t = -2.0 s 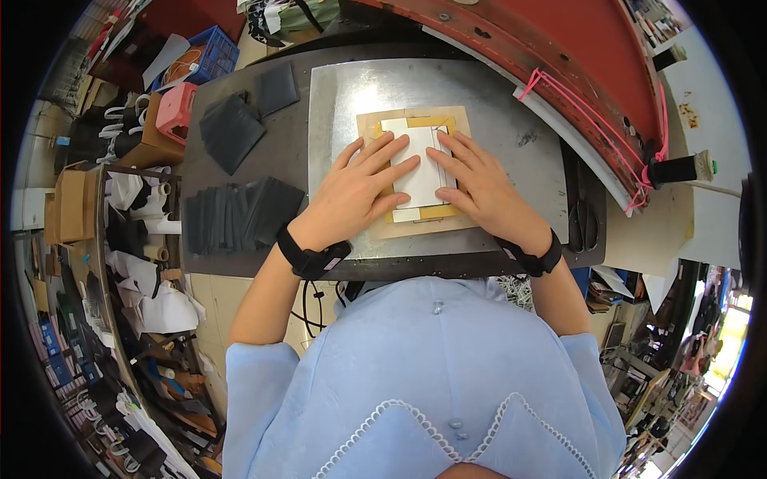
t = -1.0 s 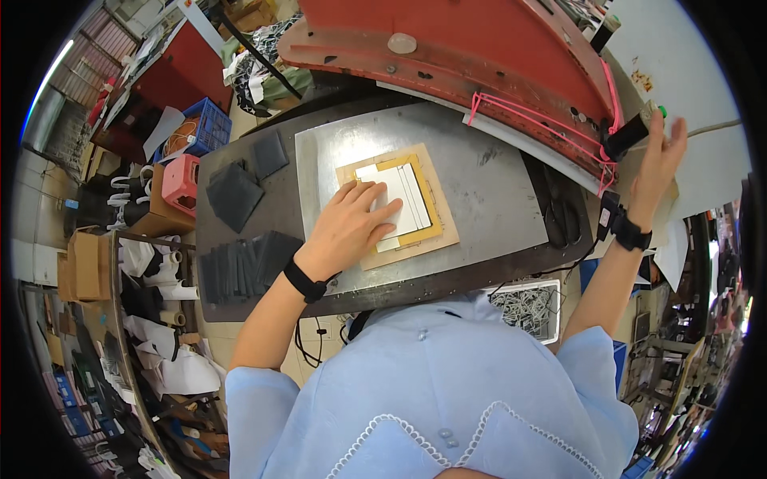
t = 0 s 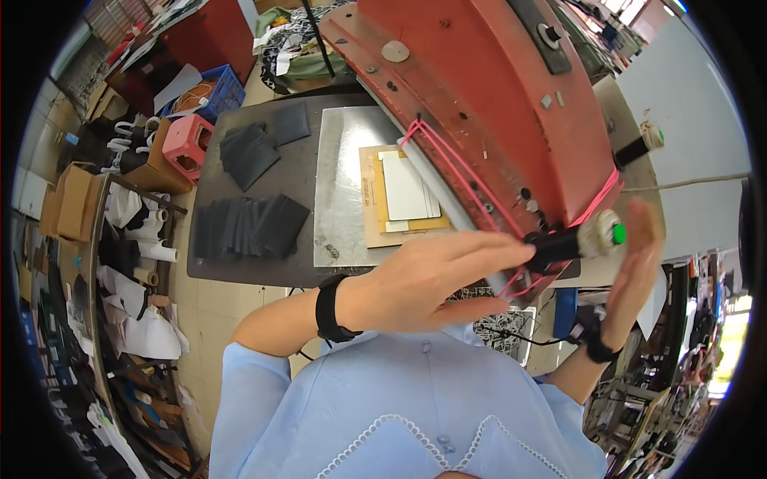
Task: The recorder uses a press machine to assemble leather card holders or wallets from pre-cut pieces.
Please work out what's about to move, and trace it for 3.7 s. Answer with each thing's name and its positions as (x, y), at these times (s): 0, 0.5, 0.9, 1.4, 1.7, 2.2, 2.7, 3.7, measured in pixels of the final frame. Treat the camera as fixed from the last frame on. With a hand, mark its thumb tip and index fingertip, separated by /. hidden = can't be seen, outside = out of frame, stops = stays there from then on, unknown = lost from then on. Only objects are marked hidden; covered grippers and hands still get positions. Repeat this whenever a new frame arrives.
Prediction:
red press swing arm: (503, 126) (449, 146) (432, 150) (434, 152) (471, 143) (527, 124) (541, 91) (526, 76)
black card holder with white back: (410, 188) (410, 188) (410, 188) (410, 188) (410, 188) (410, 188) (411, 186) (458, 184)
left hand: (490, 315)/(524, 249) (284, 264)/(367, 207) (294, 257)/(328, 240) (252, 277)/(332, 219) (460, 340)/(448, 197) (444, 265)/(459, 237) (409, 213)/(412, 202) (356, 164)/(358, 150)
right hand: (648, 243)/(650, 206) (668, 193)/(648, 159) (640, 193)/(624, 168) (652, 194)/(622, 164) (667, 170)/(643, 149) (652, 240)/(614, 192) (615, 194)/(632, 180) (496, 186)/(487, 189)

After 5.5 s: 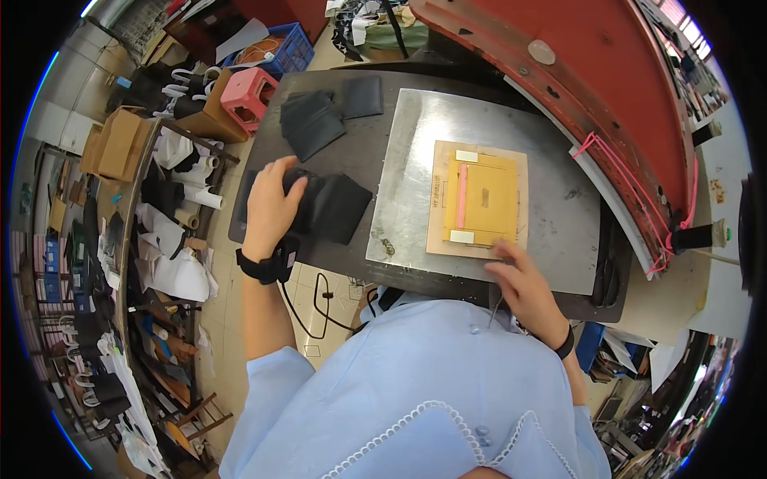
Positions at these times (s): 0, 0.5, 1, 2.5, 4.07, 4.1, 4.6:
black card holder with white back: (315, 131) (321, 126) (310, 115) (482, 199) stops
thin leather trim offcut: (496, 307) (583, 322) hidden hidden hidden hidden hidden
left hand: (300, 180)/(292, 158) (309, 142)/(300, 107) (300, 126)/(293, 115) (457, 221)/(464, 190) (461, 223)/(479, 193) (460, 223)/(479, 194) (458, 219)/(482, 200)
right hand: (499, 282)/(490, 269) (593, 333)/(595, 321) (635, 327)/(634, 317) (501, 202)/(504, 183) (500, 216)/(501, 198) (500, 214)/(502, 195) (498, 228)/(496, 200)

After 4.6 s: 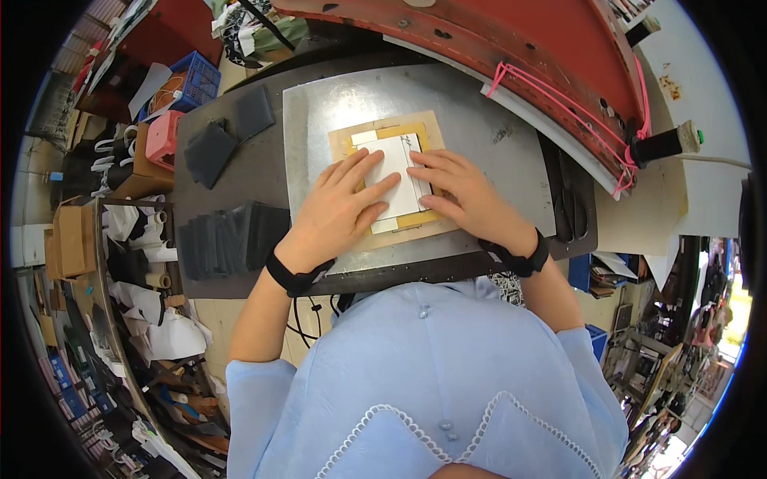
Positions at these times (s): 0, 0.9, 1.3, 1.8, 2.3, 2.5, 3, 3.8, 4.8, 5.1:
red press swing arm: (539, 42) (539, 42) (543, 41) (529, 66) (468, 116) (438, 129) (412, 142) (490, 103) (529, 22) (529, 22)
black card holder with white back: (393, 177) (396, 177) (397, 178) (397, 178) hidden hidden hidden hidden (395, 175) (418, 196)
left hand: (379, 206)/(397, 178) (384, 201)/(395, 177) (371, 177)/(380, 143) (452, 315)/(476, 295) (471, 409)/(457, 326) (243, 410)/(282, 291) (253, 345)/(284, 302) (520, 393)/(542, 287) (376, 175)/(360, 183) (391, 193)/(374, 157)
right hand: (425, 201)/(414, 172) (676, 141)/(694, 146) (660, 118)/(673, 112) (628, 227)/(661, 192) (701, 163)/(685, 127) (706, 194)/(680, 141) (667, 198)/(641, 187) (713, 172)/(709, 152) (536, 178)/(553, 140) (463, 191)/(461, 156)

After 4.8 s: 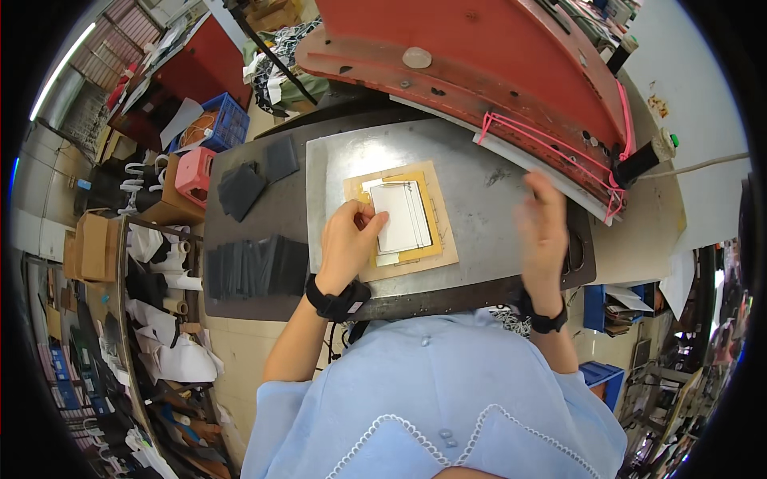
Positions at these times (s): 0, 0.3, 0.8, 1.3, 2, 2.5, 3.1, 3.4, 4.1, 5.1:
black card holder with white back: (400, 217) (417, 233) (456, 210) (419, 262) (288, 261) stops
black card holder with white back: (243, 193) (243, 193) (243, 193) (243, 193) (243, 193) (243, 193) (249, 186) (245, 192) (223, 177) (404, 216)
thin leather trim offcut: hidden (410, 285) (420, 282) (376, 299) (406, 286) (524, 282) hidden hidden hidden hidden
left hand: (384, 216)/(370, 223) (393, 229)/(380, 199) (386, 244)/(392, 231) (371, 227)/(391, 215) (286, 240)/(271, 214) (231, 222)/(223, 208) (251, 209)/(234, 184) (244, 204)/(226, 185) (213, 180)/(209, 182) (364, 241)/(370, 226)
right hand: (518, 211)/(531, 175) (453, 226)/(453, 197) (480, 209)/(482, 197) (452, 273)/(448, 259) (426, 259)/(428, 246) (558, 267)/(556, 262) (556, 266)/(555, 250) (486, 254)/(480, 236) (463, 258)/(456, 248) (430, 206)/(426, 201)

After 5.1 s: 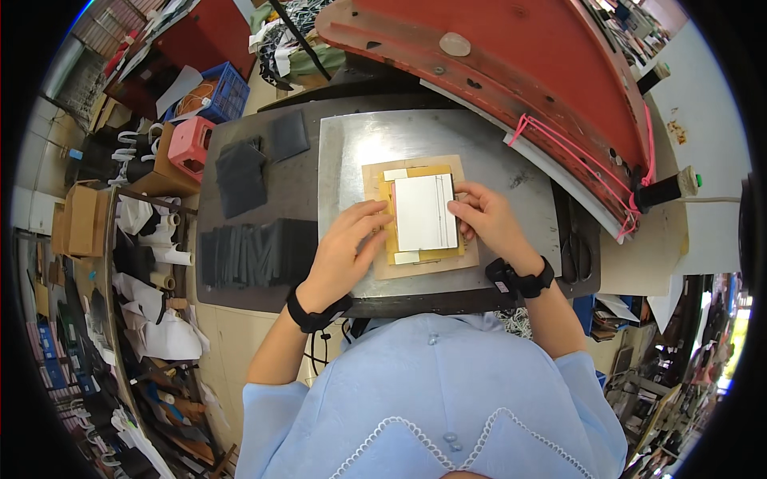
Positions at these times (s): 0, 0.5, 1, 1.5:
left hand: (381, 236)/(389, 220) (405, 240)/(405, 207) (398, 237)/(403, 202) (396, 233)/(403, 201)
right hand: (453, 204)/(447, 196) (447, 206)/(446, 188) (450, 221)/(450, 198) (451, 221)/(447, 211)

